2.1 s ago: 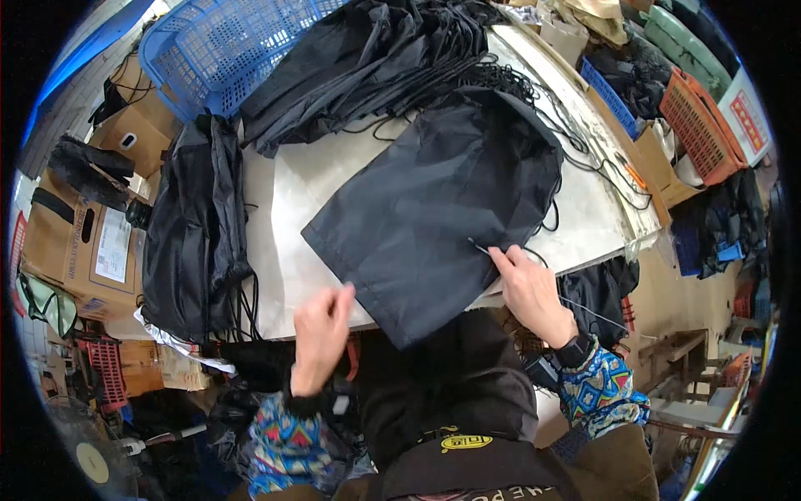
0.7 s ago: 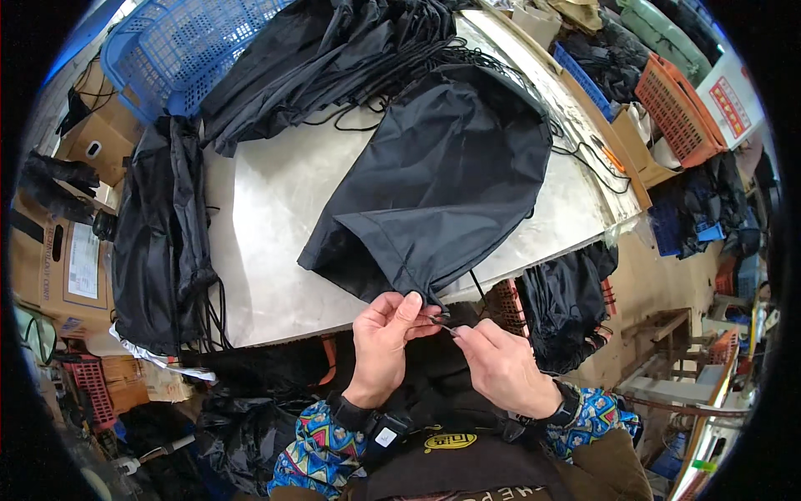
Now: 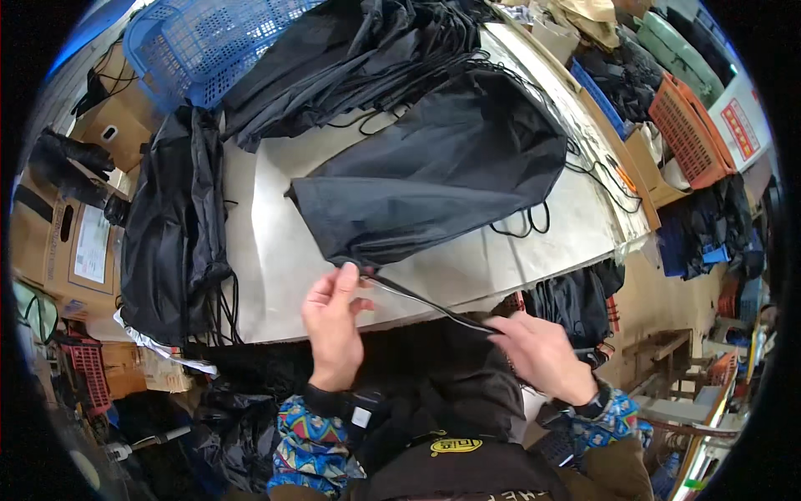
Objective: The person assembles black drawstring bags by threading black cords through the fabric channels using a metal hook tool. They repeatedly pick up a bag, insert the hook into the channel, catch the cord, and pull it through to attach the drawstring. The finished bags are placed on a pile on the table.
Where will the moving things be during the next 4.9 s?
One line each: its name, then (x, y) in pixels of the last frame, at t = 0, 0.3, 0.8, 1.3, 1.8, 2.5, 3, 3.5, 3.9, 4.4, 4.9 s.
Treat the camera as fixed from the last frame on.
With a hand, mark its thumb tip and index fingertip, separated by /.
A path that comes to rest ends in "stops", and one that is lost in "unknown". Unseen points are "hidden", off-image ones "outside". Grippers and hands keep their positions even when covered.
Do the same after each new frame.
black drawstring bag: (432, 175) (426, 187) (406, 186) (430, 169) (455, 184) (371, 174) (373, 183) (370, 190) (376, 188) (364, 183) (364, 190)
metal hook tool: (444, 313) (431, 325) (436, 332) (450, 321) (643, 253) (526, 258) (440, 261) (427, 261) (430, 258) (459, 271) (427, 300)
black cord: (425, 301) (484, 272) (483, 275) (471, 305) (589, 268) (463, 281) (445, 268) (431, 272) (436, 273) (425, 297) (435, 284)
left hand: (360, 272)/(369, 275) (360, 276)/(368, 291) (387, 288)/(399, 311) (425, 279)/(422, 295) (381, 296)/(391, 281) (351, 304)/(355, 265) (406, 300)/(406, 302) (393, 293)/(400, 299) (390, 287)/(395, 290) (378, 279)/(387, 278) (392, 279)/(403, 277)
right hand: (497, 340)/(492, 320) (458, 348)/(454, 330) (455, 342)/(452, 334) (459, 335)/(453, 335) (688, 254)/(675, 244) (554, 261)/(543, 251) (430, 283)/(431, 285) (409, 287)/(409, 294) (408, 291)/(411, 300) (438, 296)/(427, 280) (445, 316)/(442, 302)

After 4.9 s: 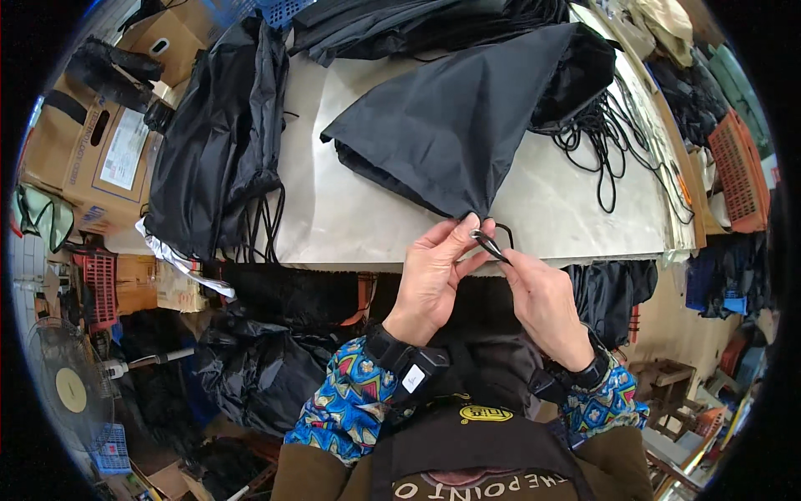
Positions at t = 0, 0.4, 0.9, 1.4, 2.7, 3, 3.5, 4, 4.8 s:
black drawstring bag: (457, 119) (459, 107) (457, 106) (458, 106) (551, 134) (605, 175) (573, 260) (646, 334) (579, 223)
metal hook tool: (494, 249) (489, 245) (479, 239) (513, 265) (418, 56) (684, 149) (725, 316) hidden hidden
black cord: (506, 234) (496, 229) (489, 226) (491, 242) (421, 59) (690, 161) (709, 344) (752, 338) (743, 294)
left hand: (466, 218)/(475, 219) (462, 219)/(467, 218) (453, 218)/(461, 220) (442, 221)/(443, 225) (512, 257)/(502, 267) (515, 299)/(506, 297) (452, 266)/(440, 238) (603, 292)/(593, 232) (474, 122)/(485, 135)
right hand: (509, 269)/(509, 255) (503, 266)/(505, 255) (501, 264)/(498, 244) (531, 281)/(528, 266) (523, 290)/(518, 288) (671, 221)/(675, 174) unknown

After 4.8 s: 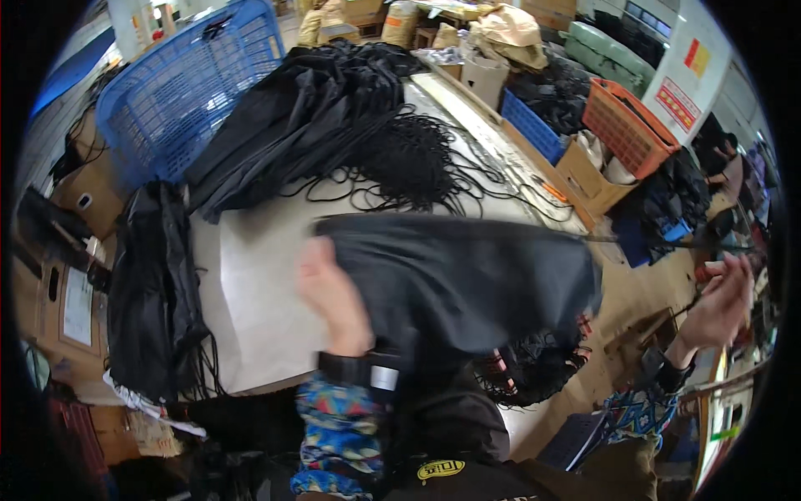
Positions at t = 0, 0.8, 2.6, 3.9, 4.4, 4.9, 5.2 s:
black drawstring bag: (451, 282) (364, 237) (361, 240) (299, 248) stops
metal hook tool: (713, 257) (475, 324) (431, 304) (541, 233) (485, 291) (484, 299) (491, 313)
black cord: (645, 243) (305, 334) (245, 373) (217, 360) stops
black cord: hidden hidden hidden (453, 298) (417, 279) (449, 326) (428, 308)
left hand: (326, 246)/(341, 251) (319, 323)/(324, 317) (120, 337)/(113, 351) (202, 425)/(210, 422) (289, 241)/(324, 247) (421, 339)/(430, 326) (402, 291)/(407, 286)
right hand: (734, 270)/(734, 251) (427, 324)/(418, 295) (443, 315)/(429, 303) (547, 239)/(548, 233) (469, 312)/(457, 298) (459, 318)/(451, 303) (463, 347)/(459, 353)

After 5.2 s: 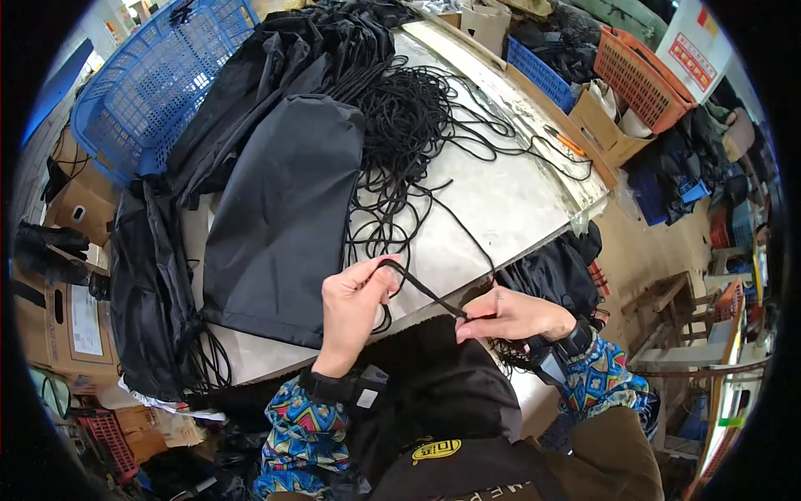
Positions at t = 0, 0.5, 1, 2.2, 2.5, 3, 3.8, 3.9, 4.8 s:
black drawstring bag: (285, 223) (285, 223) (285, 223) (285, 223) (285, 223) (285, 223) (287, 230) (289, 236) (294, 241)
metal hook tool: (496, 291) (541, 245) hidden (396, 363) (396, 373) (427, 446) (393, 332) (364, 331) (356, 322)
black cord: (423, 288) (415, 313) (447, 302) (379, 307) (378, 312) (373, 390) (362, 324) (377, 299) (371, 293)
left hand: (391, 271)/(397, 263) (418, 324)/(431, 329) (363, 322)/(378, 321) (372, 364)/(381, 350) (373, 371)/(381, 353) (370, 354)/(367, 353) (329, 323)/(337, 345) (328, 323)/(337, 346) (317, 332)/(334, 332)
right hand: (464, 332)/(460, 336) (487, 259)/(489, 280) (471, 274)/(466, 270) (413, 367)/(403, 367) (416, 375)/(409, 375) (422, 444)/(428, 428) (388, 352)/(390, 333) (368, 357)/(372, 336) (369, 334)/(366, 323)

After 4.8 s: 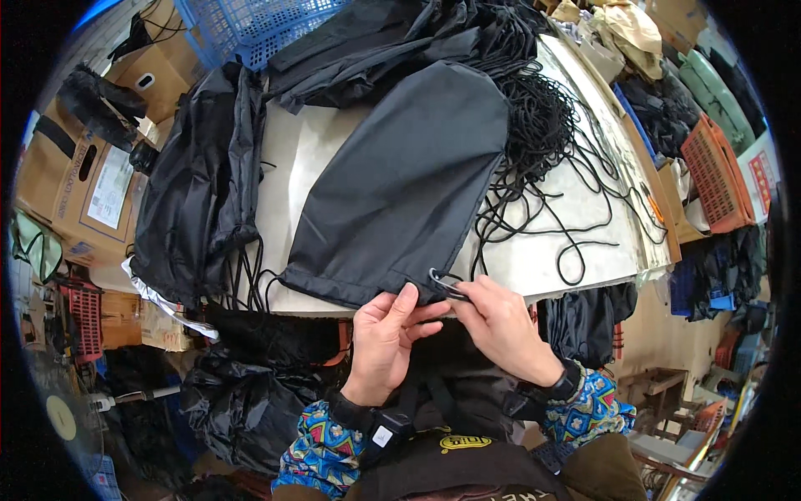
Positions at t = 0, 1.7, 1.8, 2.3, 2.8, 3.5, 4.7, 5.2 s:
black drawstring bag: (398, 185) (462, 177) (454, 172) (515, 176) (437, 159) (469, 211) (499, 202) (491, 188)
metal hook tool: (451, 288) (316, 172) (307, 157) (726, 275) (728, 318) (493, 222) (485, 332) (490, 327)
black cord: (478, 266) (564, 244) (562, 245) (688, 280) (602, 308) hidden hidden hidden
left hand: (408, 284)/(423, 291) (472, 286)/(472, 314) (457, 273)/(460, 297) (475, 300)/(474, 295) (335, 227)/(339, 226) (359, 398)/(361, 395) (477, 322)/(472, 321) (464, 298)/(465, 305)
right hand: (459, 305)/(460, 293) (489, 308)/(487, 304) (488, 313)/(488, 321) (710, 259)/(702, 201) (740, 318)/(736, 304) (492, 231)/(492, 213) (489, 344)/(491, 334) (502, 345)/(502, 329)

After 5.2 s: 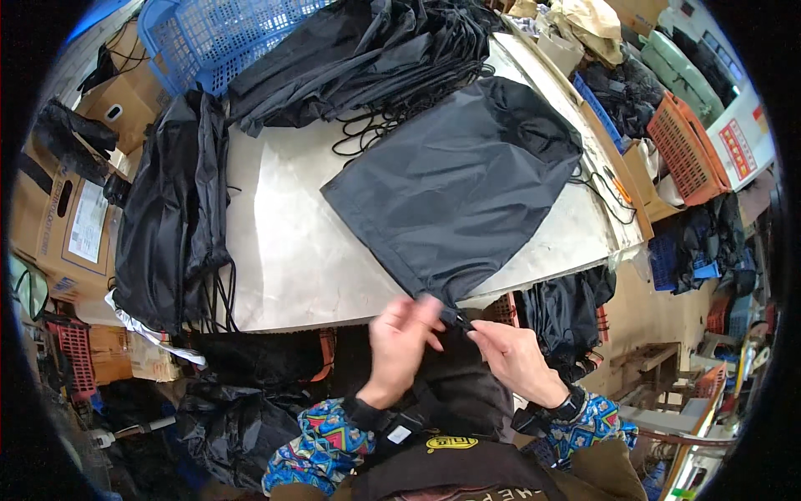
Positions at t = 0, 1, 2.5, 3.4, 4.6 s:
black drawstring bag: (453, 190) (482, 197) (454, 346) (259, 268) (220, 306)
metal hook tool: (463, 324) (455, 340) hidden hidden hidden
black cord: hidden (362, 212) (610, 251) hidden hidden
left hand: (433, 299)/(435, 306) (434, 282)/(431, 308) (327, 316)/(318, 303) (115, 188)/(128, 197) (84, 304)/(101, 298)
right hand: (476, 341)/(475, 325) (459, 351)/(454, 359) (671, 235)/(657, 230) unknown

